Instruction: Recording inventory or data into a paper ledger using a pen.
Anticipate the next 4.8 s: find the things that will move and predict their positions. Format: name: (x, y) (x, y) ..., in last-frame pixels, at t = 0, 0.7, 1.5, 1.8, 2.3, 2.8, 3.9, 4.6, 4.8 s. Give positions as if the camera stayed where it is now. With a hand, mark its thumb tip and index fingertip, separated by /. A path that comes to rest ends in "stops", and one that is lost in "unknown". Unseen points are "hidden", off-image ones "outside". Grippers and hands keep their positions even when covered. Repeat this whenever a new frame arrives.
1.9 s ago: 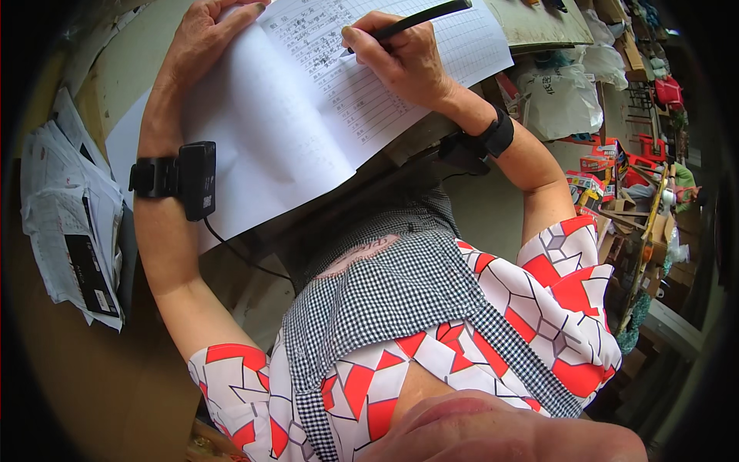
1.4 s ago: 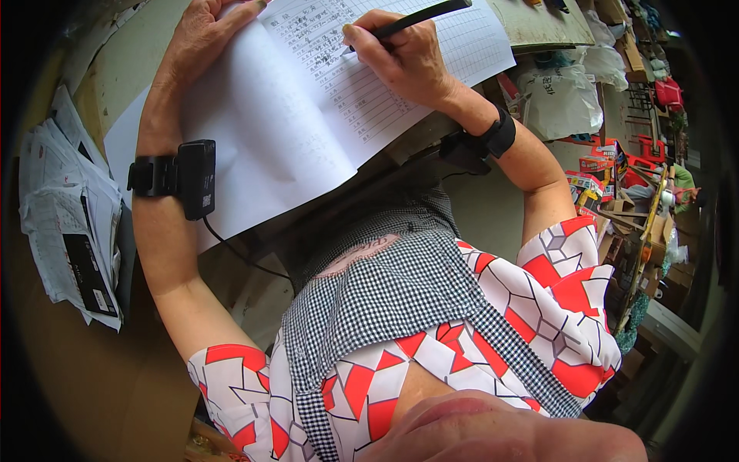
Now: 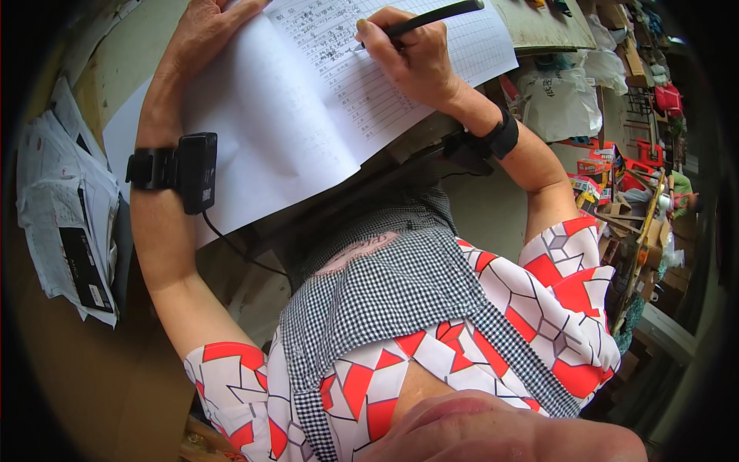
black pen: (420, 21) (414, 22) (411, 24) (411, 26) (412, 26) (411, 27) outside outside outside
left hand: outside outside outside (263, 0)/outside outside outside (238, 0)/outside (229, 11)/(239, 2) (231, 12)/(241, 3)
right hand: (358, 29)/(363, 40) (349, 38)/(349, 45) (347, 39)/(345, 46) (345, 41)/(346, 47) (346, 40)/(347, 47) (345, 40)/(346, 48) outside/(320, 11) (317, 11)/(317, 22) (322, 14)/(321, 25)

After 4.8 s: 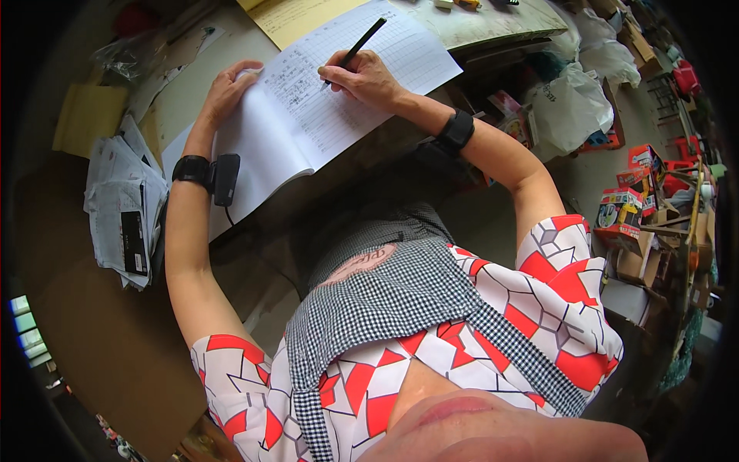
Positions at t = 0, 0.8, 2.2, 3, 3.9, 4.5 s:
black pen: (356, 51) (371, 20) (381, 25) (379, 32) stops
left hand: (254, 77)/(261, 69) (261, 66)/(267, 60) (263, 69)/(269, 61) (252, 62)/(259, 59) stops
right hand: (321, 72)/(325, 81) (336, 33)/(336, 45) (344, 45)/(347, 54) (340, 50)/(346, 58) stops

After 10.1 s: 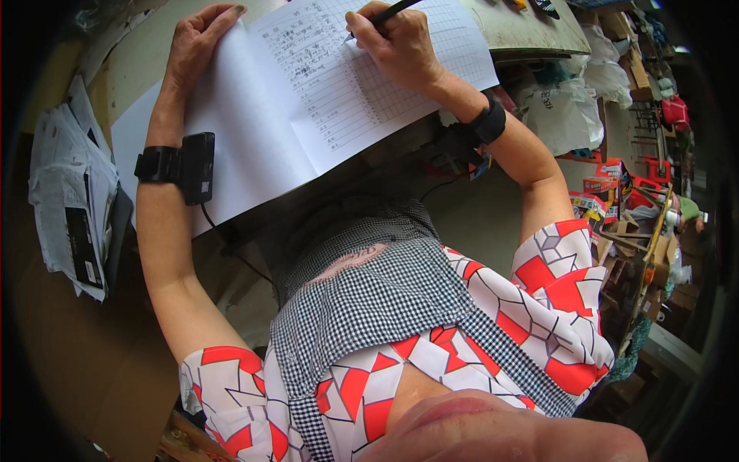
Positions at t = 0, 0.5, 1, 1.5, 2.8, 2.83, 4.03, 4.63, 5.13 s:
black pen: (389, 13) (388, 13) (397, 19) (403, 19) (404, 22) (405, 22) (395, 25) (458, 7) outside
left hand: (229, 18)/(237, 13) (228, 17)/(238, 10) (231, 17)/(240, 12) (224, 19)/(233, 15) (223, 19)/(232, 14) (223, 20)/(232, 15) (222, 19)/(231, 15) (195, 34)/(205, 29) (160, 43)/(171, 37)
right hand: (355, 19)/(364, 31) (349, 21)/(357, 34) (353, 29)/(354, 38) (352, 28)/(354, 35) (354, 30)/(356, 37) (354, 30)/(356, 37) (349, 35)/(354, 44) outside/(446, 8) outside

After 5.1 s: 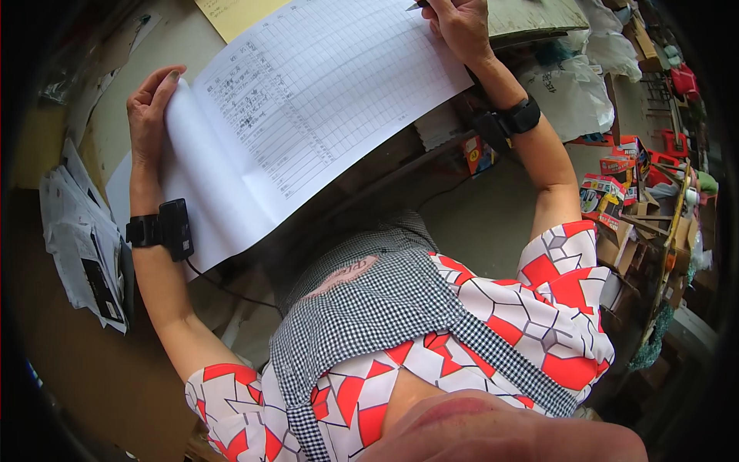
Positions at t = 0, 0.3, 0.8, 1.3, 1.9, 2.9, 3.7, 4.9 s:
black pen: (425, 3) outside (411, 4) (408, 7) (409, 10) (414, 6) outside (440, 2)
right hand: outside/(421, 3) outside/(415, 2) outside/(408, 7) outside/(407, 9) outside/(408, 12) outside/(409, 12) outside outside/(430, 7)

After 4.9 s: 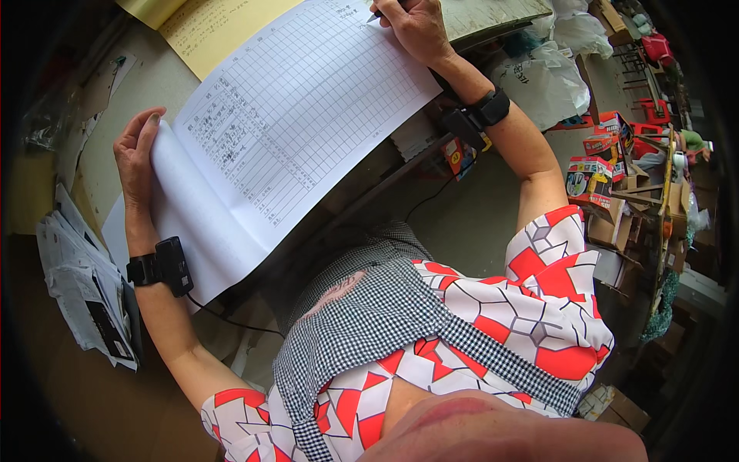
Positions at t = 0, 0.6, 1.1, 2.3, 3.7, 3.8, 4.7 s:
black pen: (388, 8) (386, 12) (383, 15) (383, 20) (388, 27) (389, 26) (419, 10)
right hand: outside/(379, 15) outside/(379, 20) (375, 2)/(378, 23) (378, 10)/(381, 26) (366, 24)/(367, 41) (368, 24)/(368, 40) (388, 18)/(383, 35)

